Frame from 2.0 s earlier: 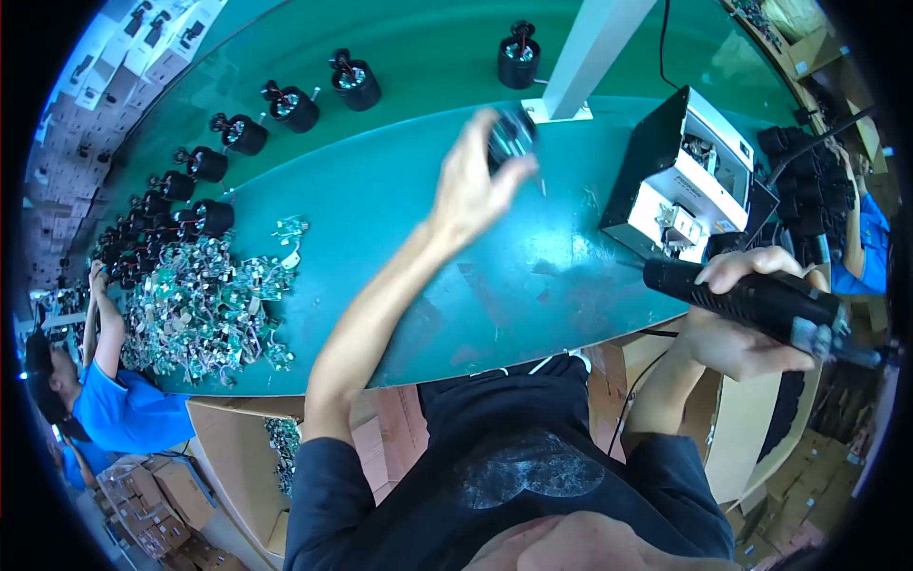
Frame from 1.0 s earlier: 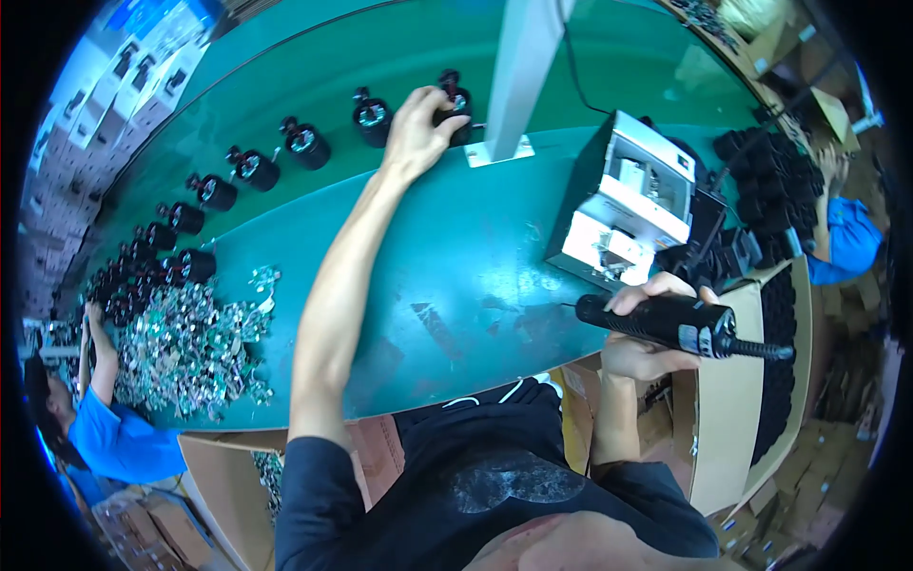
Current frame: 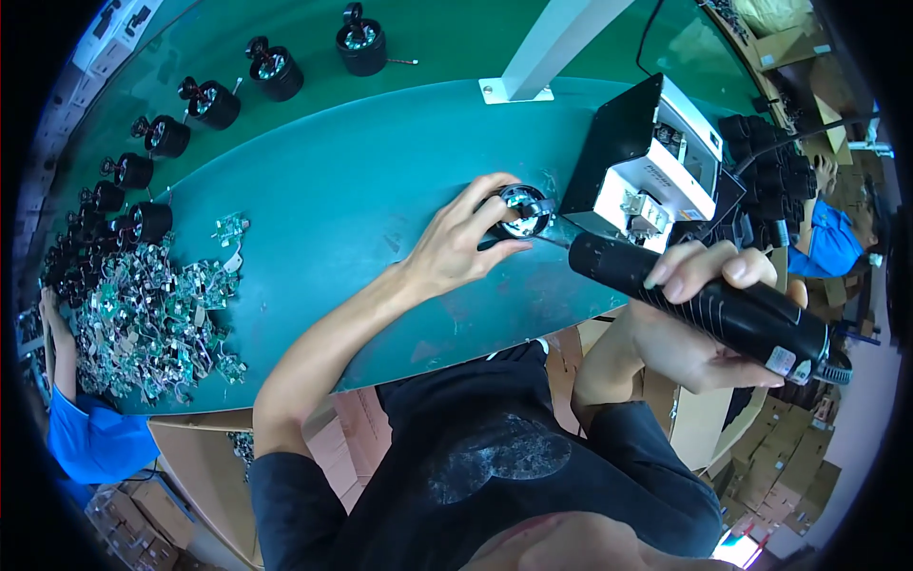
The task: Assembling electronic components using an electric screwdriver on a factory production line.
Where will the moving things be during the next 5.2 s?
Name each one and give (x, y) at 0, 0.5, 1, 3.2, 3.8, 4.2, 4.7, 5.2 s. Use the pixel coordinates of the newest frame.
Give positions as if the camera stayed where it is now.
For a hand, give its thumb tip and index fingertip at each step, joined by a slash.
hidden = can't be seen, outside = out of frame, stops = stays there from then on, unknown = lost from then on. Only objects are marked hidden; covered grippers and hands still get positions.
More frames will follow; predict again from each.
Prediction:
black electric screwdriver: (706, 303) (682, 264) (752, 320) (713, 297) (674, 269) (663, 285) (661, 282) (682, 263)
black cylindrical camera housing: (519, 211) (520, 214) (518, 210) (518, 221) (409, 40) (400, 41) (355, 61) (355, 61)
left hand: (521, 246)/(507, 223) (522, 247)/(516, 217) (522, 248)/(510, 221) (516, 242)/(499, 224) (426, 63)/(401, 40) (425, 56)/(394, 35) (320, 344)/(319, 351) (375, 348)/(377, 348)
right hand: (774, 395)/(816, 284) (767, 356)/(780, 187) (787, 438)/(850, 315) (762, 382)/(800, 266) (718, 320)/(709, 216) (703, 344)/(692, 222) (704, 326)/(697, 219) (722, 306)/(686, 233)

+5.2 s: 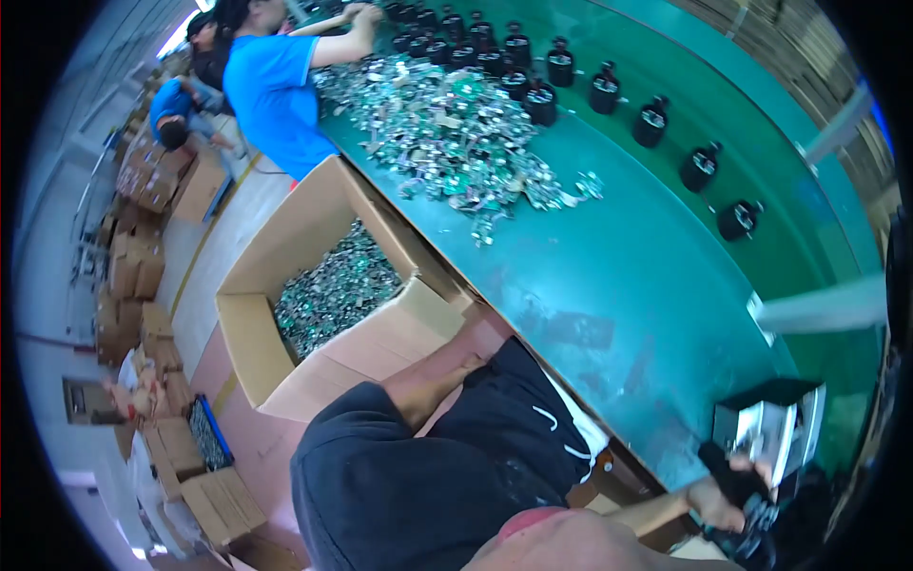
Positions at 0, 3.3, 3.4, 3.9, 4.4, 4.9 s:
left hand: (481, 347)/(480, 348) outside/(473, 78) outside/(496, 85) (766, 131)/(740, 223) (745, 367)/(751, 341) (739, 379)/(752, 362)
right hand: (734, 530)/(756, 470) (722, 492)/(752, 482) (724, 494)/(753, 485) (734, 495)/(756, 484) (748, 496)/(756, 475) (744, 509)/(752, 480)

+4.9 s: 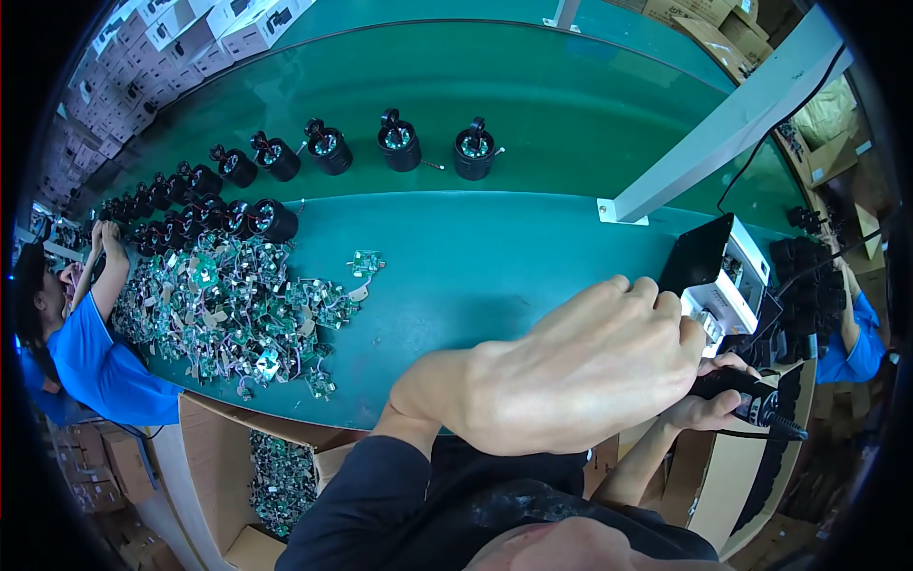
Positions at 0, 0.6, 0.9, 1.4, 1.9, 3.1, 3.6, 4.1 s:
left hand: (649, 364)/(653, 340) (643, 374)/(657, 352) (645, 378)/(656, 356) (643, 382)/(655, 362) (649, 384)/(658, 364) (639, 393)/(652, 366) (627, 382)/(644, 327) (620, 374)/(645, 316)
right hand: (745, 403)/(734, 364) (737, 406)/(728, 365) (738, 409)/(728, 368) (746, 408)/(738, 371) (743, 407)/(735, 368) (744, 408)/(738, 366) (740, 410)/(753, 369) (737, 414)/(752, 371)

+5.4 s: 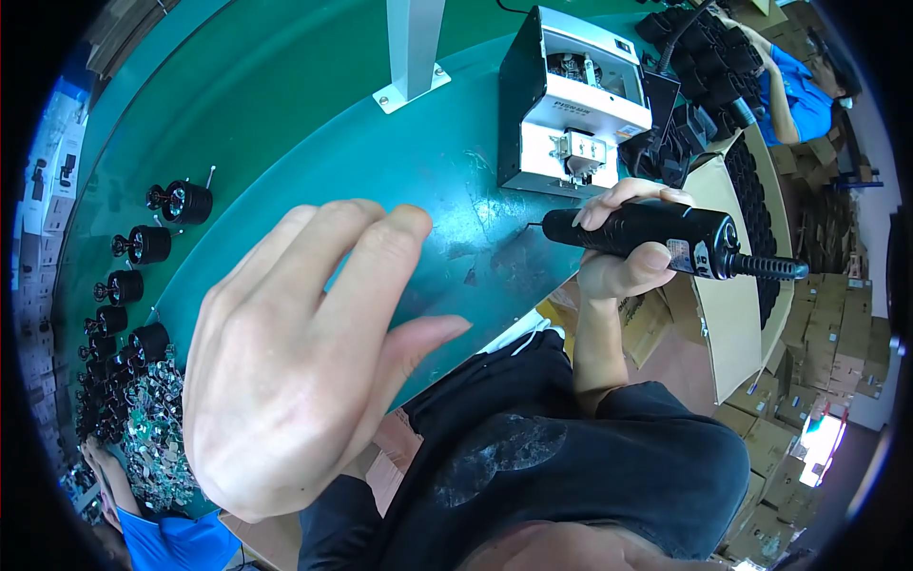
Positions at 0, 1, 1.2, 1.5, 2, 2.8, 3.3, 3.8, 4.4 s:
black electric screwdriver: (642, 234) (702, 204) (713, 205) (715, 200) (728, 199) (760, 219) (783, 239) (611, 209) (609, 184)
left hand: (413, 337)/(419, 237) (495, 327)/(455, 332) (423, 441)/(378, 455) (445, 478)/(393, 489) (488, 475)/(435, 484) (551, 359)/(525, 380) (568, 376)/(544, 386) (680, 354)/(661, 323) (692, 415)/(695, 406)
right hand: (666, 264)/(665, 183) (664, 209)/(678, 176) (684, 220)/(668, 171) (690, 222)/(675, 167) (694, 217)/(660, 171) (713, 215)/(683, 171) (719, 206)/(688, 161) (679, 181)/(644, 142) (688, 149)/(649, 127)

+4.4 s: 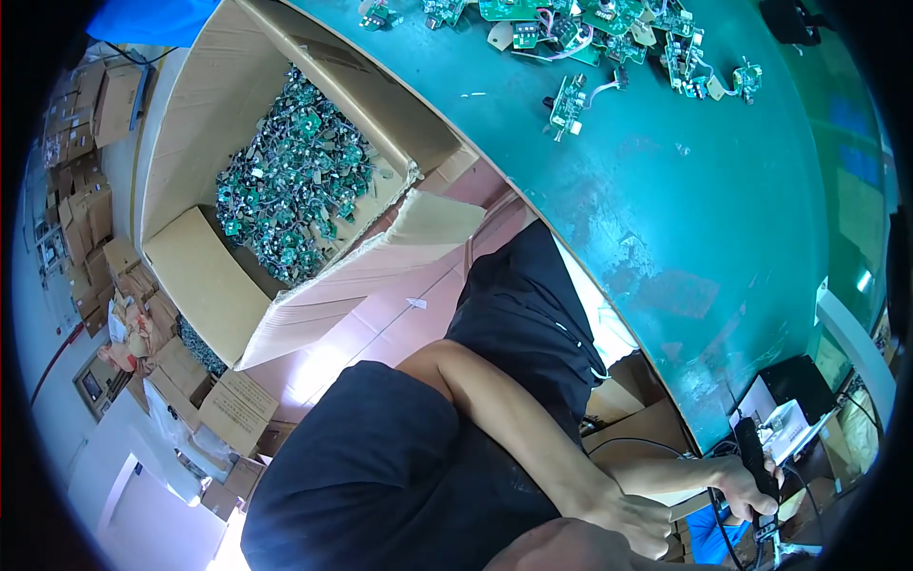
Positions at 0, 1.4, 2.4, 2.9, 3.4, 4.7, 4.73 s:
black electric screwdriver: (755, 460) (740, 495) (737, 500) (735, 505) (739, 504) (745, 500) (736, 505)
left hand: (622, 557)/(621, 554) (769, 522)/(775, 519) (793, 489)/(797, 488) (793, 498)/(802, 487) (800, 495)/(809, 476) (789, 507)/(789, 483) (784, 503)/(784, 479)
right hand: (775, 511)/(779, 483) (739, 516)/(754, 494) (742, 513)/(752, 488) (739, 511)/(751, 479) (741, 511)/(753, 475) (733, 509)/(744, 482) (733, 511)/(743, 483)

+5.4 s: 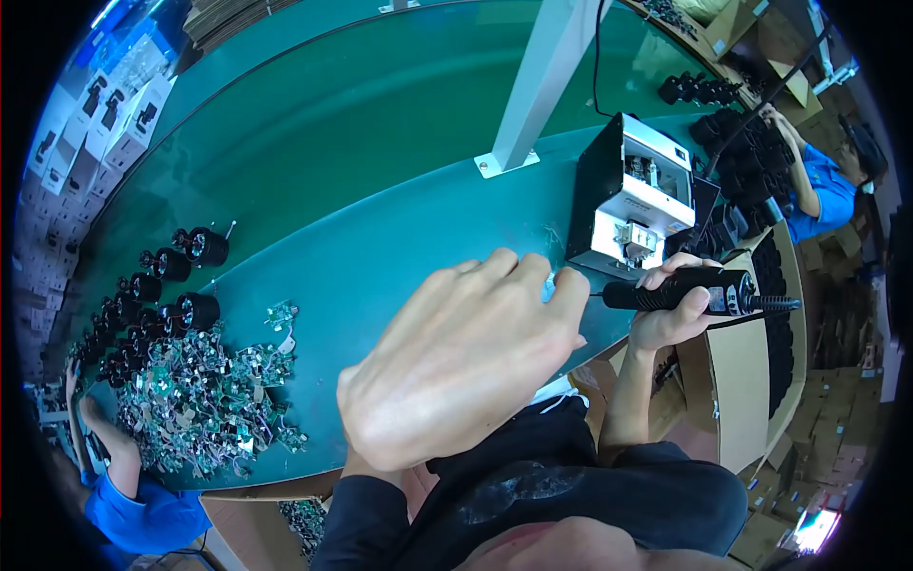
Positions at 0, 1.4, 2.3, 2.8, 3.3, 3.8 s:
black electric screwdriver: (685, 293) (701, 281) (707, 286) (706, 286) (705, 285) (706, 301)
left hand: (541, 329)/(540, 305) (556, 343)/(559, 327) (597, 334)/(587, 317) (583, 331)/(569, 313) (571, 331)/(566, 313) (590, 326)/(583, 314)
right hand: (708, 289)/(704, 255) (711, 277)/(694, 254) (716, 281)/(683, 263) (723, 285)/(693, 259) (719, 283)/(694, 257) (685, 312)/(680, 272)

